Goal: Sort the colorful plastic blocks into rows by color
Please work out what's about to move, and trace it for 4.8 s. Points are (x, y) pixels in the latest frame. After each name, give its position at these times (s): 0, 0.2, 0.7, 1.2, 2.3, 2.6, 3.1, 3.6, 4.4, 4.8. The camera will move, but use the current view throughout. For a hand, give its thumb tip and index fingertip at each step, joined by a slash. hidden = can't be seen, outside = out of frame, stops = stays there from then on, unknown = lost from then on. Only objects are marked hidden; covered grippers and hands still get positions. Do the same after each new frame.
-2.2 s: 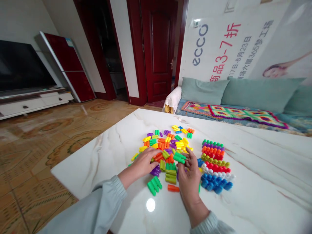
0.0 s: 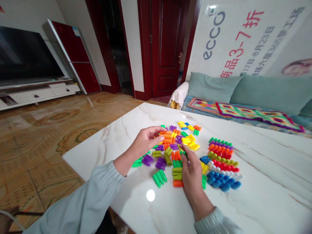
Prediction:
orange plastic block: (166, 135) (164, 149) (164, 149) (164, 149) (164, 149) (164, 149) (164, 149) (164, 149) hidden hidden
yellow three-peg block: (204, 168) (204, 168) (204, 168) (204, 168) (204, 168) (204, 168) (196, 164) (214, 147) (240, 195) (236, 193)
left hand: (165, 137)/(167, 131) (161, 151)/(167, 142) (163, 182)/(164, 174) (161, 183)/(166, 177) (181, 183)/(181, 182) (181, 202)/(182, 200) (176, 198)/(180, 194) (183, 201)/(188, 192) (194, 203)/(202, 186) (194, 203)/(201, 186)
right hand: (183, 154)/(181, 145) (184, 155)/(187, 144) (179, 157)/(176, 150) (177, 157)/(172, 155) (186, 155)/(184, 150) (198, 145)/(194, 143) (203, 167)/(192, 162) (215, 148)/(220, 144) (245, 199)/(244, 193) (245, 198)/(243, 191)

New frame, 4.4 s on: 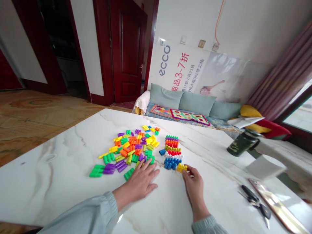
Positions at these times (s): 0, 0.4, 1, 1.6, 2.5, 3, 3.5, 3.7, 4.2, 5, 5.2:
yellow three-peg block: (182, 168) (181, 167) (176, 172) (182, 168) hidden hidden (181, 167) stops
yellow three-peg block: hidden hidden hidden hidden (152, 142) (147, 140) (153, 152) (156, 166) (151, 146) stops
left hand: (156, 186)/(161, 171) (157, 185)/(161, 171) (158, 184)/(161, 171) (158, 185)/(161, 171) (157, 184)/(159, 171) (158, 184)/(159, 172) (158, 184)/(159, 171) (157, 183)/(159, 172) (158, 185)/(160, 172) (155, 181)/(159, 168) (152, 171)/(151, 172)
right hand: (184, 169)/(184, 166) (184, 169)/(184, 165) (181, 174)/(180, 171) (185, 170)/(185, 168) (161, 143)/(155, 139) (149, 142)/(147, 140) (150, 155)/(151, 158) (152, 169)/(157, 168) (153, 148)/(151, 146) (152, 167)/(151, 168) (152, 168)/(151, 169)

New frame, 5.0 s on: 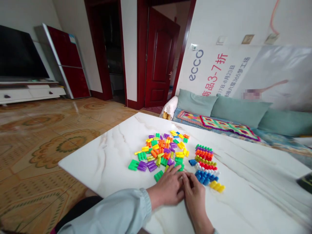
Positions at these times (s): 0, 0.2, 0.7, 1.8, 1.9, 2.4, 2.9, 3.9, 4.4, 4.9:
yellow two-peg block: hidden hidden hidden (177, 155) (184, 168) (212, 179) (218, 189) (214, 186) (217, 189) (217, 189)
left hand: (186, 192)/(190, 179) (183, 180)/(182, 181) (152, 148)/(158, 144) (175, 156)/(173, 149) (186, 170)/(182, 164) (190, 185)/(190, 178) (187, 185)/(189, 183) (184, 186)/(187, 186) (178, 179)/(182, 183) (179, 186)/(184, 190)
right hand: (183, 176)/(181, 176) (183, 176)/(181, 178) (179, 177)/(177, 181) (184, 175)/(186, 167) (188, 175)/(188, 169) (216, 183)/(214, 178) (224, 191)/(219, 189) (219, 190)/(218, 181) (175, 194)/(174, 194) (179, 198)/(174, 193)

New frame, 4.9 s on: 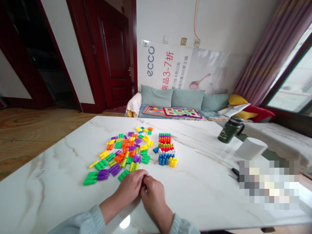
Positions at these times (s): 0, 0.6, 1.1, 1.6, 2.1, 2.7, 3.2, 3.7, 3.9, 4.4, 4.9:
yellow three-peg block: (173, 161) (160, 165) (151, 169) (147, 167) stops
yellow two-peg block: (173, 164) (160, 169) (150, 173) (131, 194) stops
pile of colorful plastic blocks: (125, 150) (125, 150) (129, 150) (126, 148) (125, 150) (127, 146) (118, 146) (114, 145) (114, 142) (126, 138) (118, 145)
blue plastic blocks: (165, 159) (165, 159) (148, 162) (145, 154) hidden hidden hidden hidden hidden hidden hidden
white plastic blocks: (167, 152) (167, 152) (150, 152) (143, 147) (121, 144) stops
red plastic blocks: (167, 149) (167, 149) (152, 147) (145, 144) stops
olive plastic blocks: (166, 146) (166, 146) (152, 143) (143, 140) hidden hidden hidden hidden hidden hidden hidden
orange plastic blocks: (165, 140) (165, 140) (165, 140) (148, 133) hidden hidden hidden hidden hidden hidden hidden
left hand: (143, 177)/(148, 179) (132, 165)/(138, 164) (122, 165)/(112, 155) (123, 164)/(113, 154) (158, 181)/(161, 163) (159, 153)/(155, 146) (144, 150)/(140, 144) (159, 137)/(156, 129) (156, 136)/(153, 132) (154, 147)/(153, 140) (140, 168)/(144, 159)
right hand: (146, 188)/(141, 185) (167, 157)/(165, 158) (156, 146)/(157, 142) (152, 132)/(151, 135) (168, 141)/(164, 139) (167, 139)/(162, 139) (167, 139)/(162, 140) (170, 140)/(164, 140) (169, 140)/(164, 140) (169, 140)/(163, 140) (161, 141)/(157, 142)

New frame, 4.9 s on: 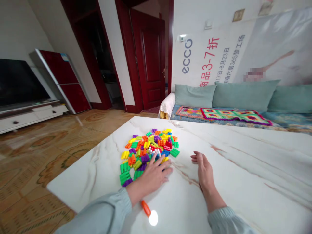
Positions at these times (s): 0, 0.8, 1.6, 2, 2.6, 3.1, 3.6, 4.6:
yellow three-peg block: (179, 183) (179, 183) (179, 183) (176, 177) (200, 224) stops
orange single-peg block: (146, 208) hidden (146, 195) (157, 186) stops
pile of colorful plastic blocks: (149, 151) (143, 152) (146, 154) (148, 152) (154, 156) (157, 162) (168, 168) (170, 166)
blue plastic blocks: hidden (146, 170) (146, 170) (167, 166) (177, 170) (178, 174) (191, 194) (189, 188)
white plastic blocks: (154, 151) (154, 151) (154, 151) (154, 151) (154, 151) (162, 151) (175, 167) (179, 177)
red plastic blocks: (167, 146) (155, 145) (164, 151) (170, 154) (175, 158) (177, 162) (191, 177) (190, 177)
left hand: (171, 183)/(176, 172) (159, 219)/(162, 171) (149, 205)/(145, 168) (161, 199)/(160, 168) (135, 131)/(136, 129) (154, 132)/(155, 130) (172, 138)/(175, 140) (181, 134)/(182, 135)
right hand: (199, 154)/(193, 153) (162, 145)/(162, 143) (160, 149)/(163, 147) (170, 152)/(171, 151) unknown

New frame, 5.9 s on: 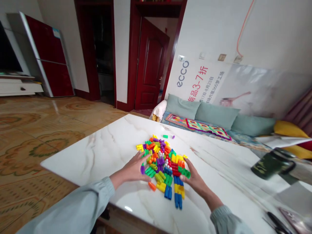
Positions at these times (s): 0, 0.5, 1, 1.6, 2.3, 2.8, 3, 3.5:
yellow two-peg block: (161, 187) (159, 182) (162, 178) stops
pile of colorful plastic blocks: (161, 162) (162, 162) (162, 157) (159, 156) (158, 158) (160, 158) stops
white plastic blocks: (167, 166) (168, 166) hidden hidden (162, 160) stops
red plastic blocks: (175, 169) (174, 165) (171, 160) (170, 162) (168, 165) stops
left hand: (150, 183)/(150, 155) (157, 187)/(161, 163) (158, 182)/(159, 157) (164, 159)/(165, 147) (164, 149)/(166, 147) (166, 146)/(165, 140) (164, 161)/(167, 147) (166, 149)/(170, 143)
right hand: (180, 176)/(183, 158) (171, 177)/(176, 163) (167, 165)/(171, 154) (168, 148)/(169, 142) (167, 151)/(167, 144) (166, 147)/(168, 143) (169, 161)/(169, 146) (169, 150)/(169, 140)

